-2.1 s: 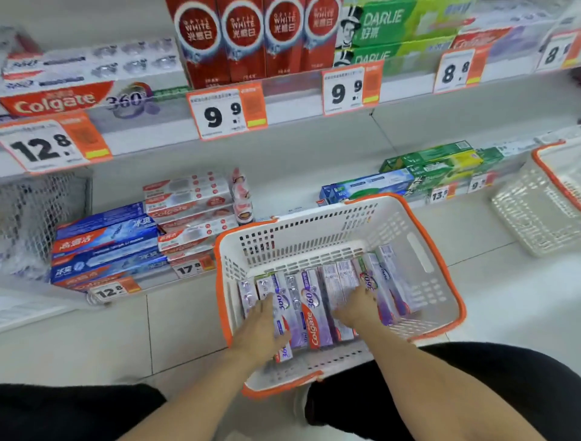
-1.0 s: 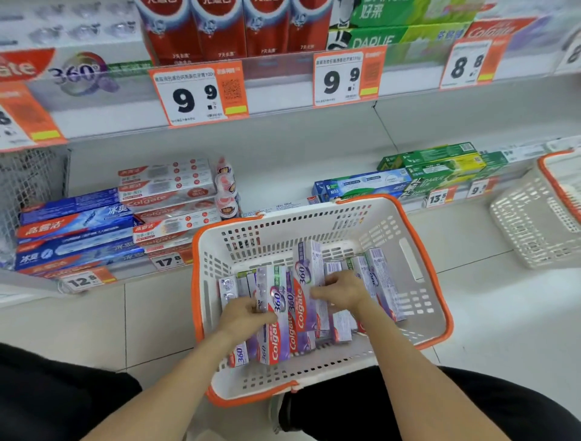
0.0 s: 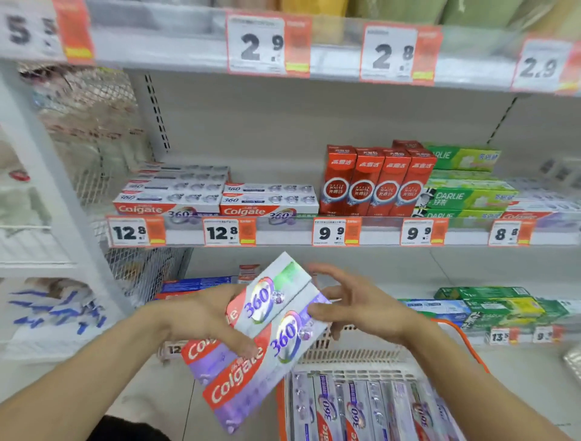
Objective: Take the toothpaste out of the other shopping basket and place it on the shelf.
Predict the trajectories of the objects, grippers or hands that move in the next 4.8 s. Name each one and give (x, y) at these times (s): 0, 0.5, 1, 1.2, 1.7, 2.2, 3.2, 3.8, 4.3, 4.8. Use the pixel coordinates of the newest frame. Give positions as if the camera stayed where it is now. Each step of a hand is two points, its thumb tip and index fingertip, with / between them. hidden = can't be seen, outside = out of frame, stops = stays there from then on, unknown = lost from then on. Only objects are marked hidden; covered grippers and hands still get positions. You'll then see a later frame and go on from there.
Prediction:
Colgate 360 toothpaste box with purple label: (268, 359) (227, 157) (183, 142) (185, 155) stops
Colgate 360 toothpaste box with green label: (247, 314) (143, 250) (152, 251) (156, 251) (165, 244) (167, 245) (202, 145) (263, 177) (280, 166) (267, 178)
left hand: (254, 356)/(266, 319) (164, 250)/(157, 245) (168, 252)/(148, 244) (170, 253)/(153, 238) (179, 253)/(160, 239) (180, 253)/(160, 237) (150, 212)/(113, 191) (215, 225)/(204, 193) (217, 226)/(204, 193) (217, 230)/(206, 197)
right hand: (308, 309)/(302, 270) (268, 177)/(284, 156) (209, 139)/(220, 123) (219, 155)/(218, 134) (214, 158)/(219, 150) (214, 162)/(210, 159) (216, 136)/(222, 117) (264, 181)/(258, 162) (281, 168)/(277, 150) (267, 181)/(265, 174)

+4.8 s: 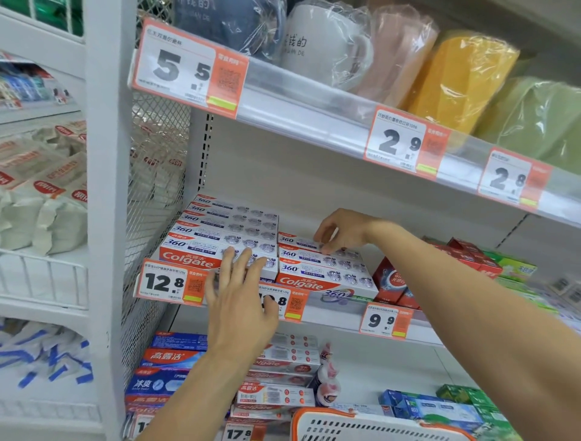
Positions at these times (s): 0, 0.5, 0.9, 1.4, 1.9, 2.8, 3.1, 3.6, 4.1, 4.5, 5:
Colgate 360 toothpaste box with purple label: hidden outside outside outside outside outside (311, 265) (238, 203) (241, 199) stops
Colgate 360 toothpaste box with green label: hidden outside outside outside outside (265, 402) (189, 321) (208, 315) (217, 307) (226, 299) (262, 312)
left hand: (269, 299)/(263, 259) (320, 323)/(314, 333) outside outside outside outside/(280, 410) (220, 328)/(200, 319) (221, 331)/(199, 305) (228, 326)/(210, 298) (236, 322)/(218, 293) (279, 341)/(272, 305)
right hand: (320, 251)/(316, 241) outside outside outside outside (347, 403)/(332, 359) (350, 263)/(356, 240) (258, 213)/(270, 196) (268, 208)/(270, 189) (267, 206)/(271, 186) (279, 321)/(257, 284)

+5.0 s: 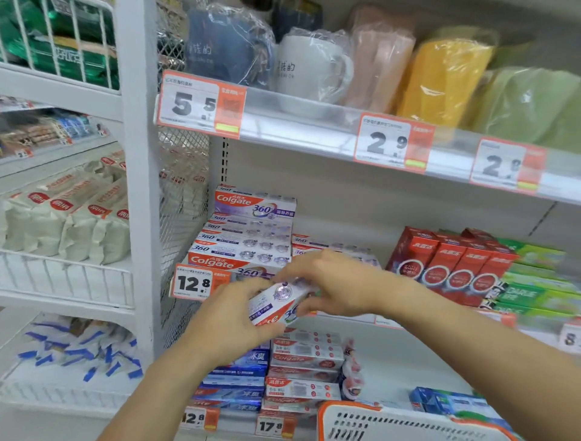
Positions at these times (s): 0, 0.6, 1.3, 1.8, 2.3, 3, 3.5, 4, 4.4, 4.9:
Colgate 360 toothpaste box with green label: (277, 304) (336, 214) (332, 233) stops
left hand: (293, 328)/(285, 296) (285, 282)/(275, 250) (282, 287)/(279, 251) (284, 289)/(278, 254) (340, 381)/(341, 380) outside outside outside outside outside
right hand: (293, 311)/(272, 280) (350, 214)/(350, 194) (342, 240)/(337, 224) (331, 234)/(333, 226) (393, 438)/outside outside outside outside outside outside

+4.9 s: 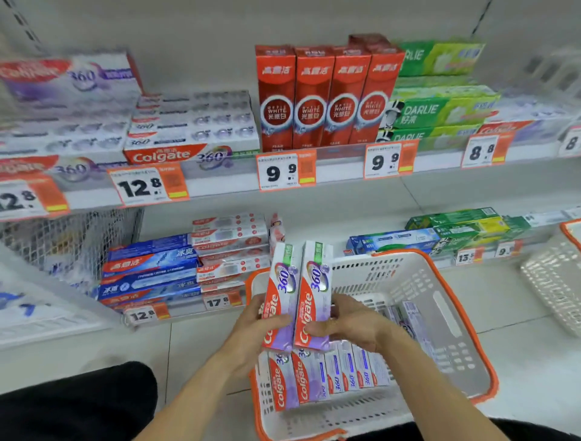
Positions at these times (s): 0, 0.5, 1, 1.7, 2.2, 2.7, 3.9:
Colgate 360 toothpaste box with green label: (281, 296) (181, 276) outside (2, 162) (81, 62) (153, 88) (181, 90)
Colgate 360 toothpaste box with green label: (314, 296) (226, 296) (139, 65) (182, 62) stops
left hand: (296, 325)/(284, 300) (196, 329)/(195, 272) (17, 205)/(28, 183) (73, 212)/(35, 168) (50, 140)/outside (117, 92)/(111, 77) (49, 37)/(62, 48)
right hand: (307, 332)/(301, 313) (239, 267)/(258, 217) (178, 45)/(197, 17) (115, 59)/(64, 1) (124, 77)/(124, 37) (182, 96)/(167, 56) (172, 134)/(167, 133)

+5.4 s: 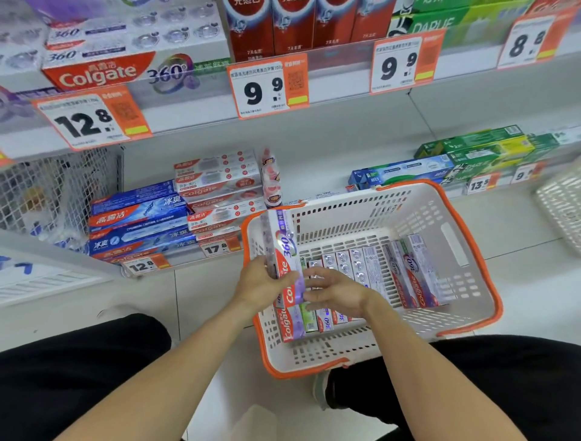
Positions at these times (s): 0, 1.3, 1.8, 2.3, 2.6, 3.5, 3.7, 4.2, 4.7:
Colgate 360 toothpaste box with purple label: (284, 256) (264, 244) (253, 229) (122, 185) outside outside outside outside outside
Colgate 360 toothpaste box with purple label: (289, 320) (297, 227) (286, 240) (164, 227) (25, 69) outside (10, 20) (39, 25) (47, 26)
left hand: (296, 275)/(282, 265) (274, 258)/(270, 249) (274, 274)/(270, 242) (80, 258)/(129, 186) outside outside outside outside outside
right hand: (303, 299)/(298, 283) (291, 267)/(293, 246) (282, 257)/(288, 211) (193, 246)/(150, 158) outside outside outside outside outside

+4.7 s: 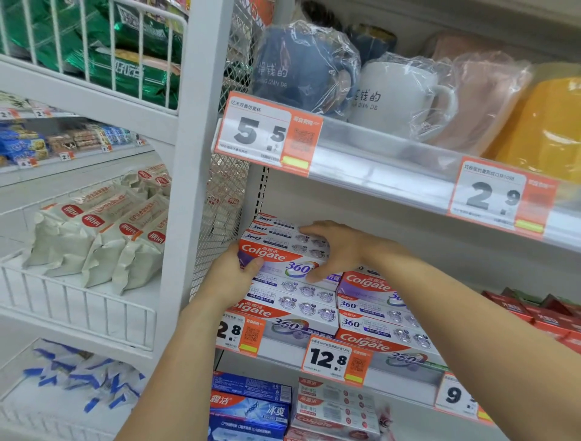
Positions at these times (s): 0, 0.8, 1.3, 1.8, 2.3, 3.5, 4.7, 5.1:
Colgate 360 toothpaste box with purple label: (290, 261) (293, 263) (288, 261) (266, 244) stops
left hand: (261, 257)/(253, 244) (260, 255)/(253, 244) (267, 259)/(254, 243) outside outside outside outside outside
right hand: (308, 279)/(299, 226) (306, 277)/(295, 224) (304, 257)/(304, 207) outside outside outside outside outside

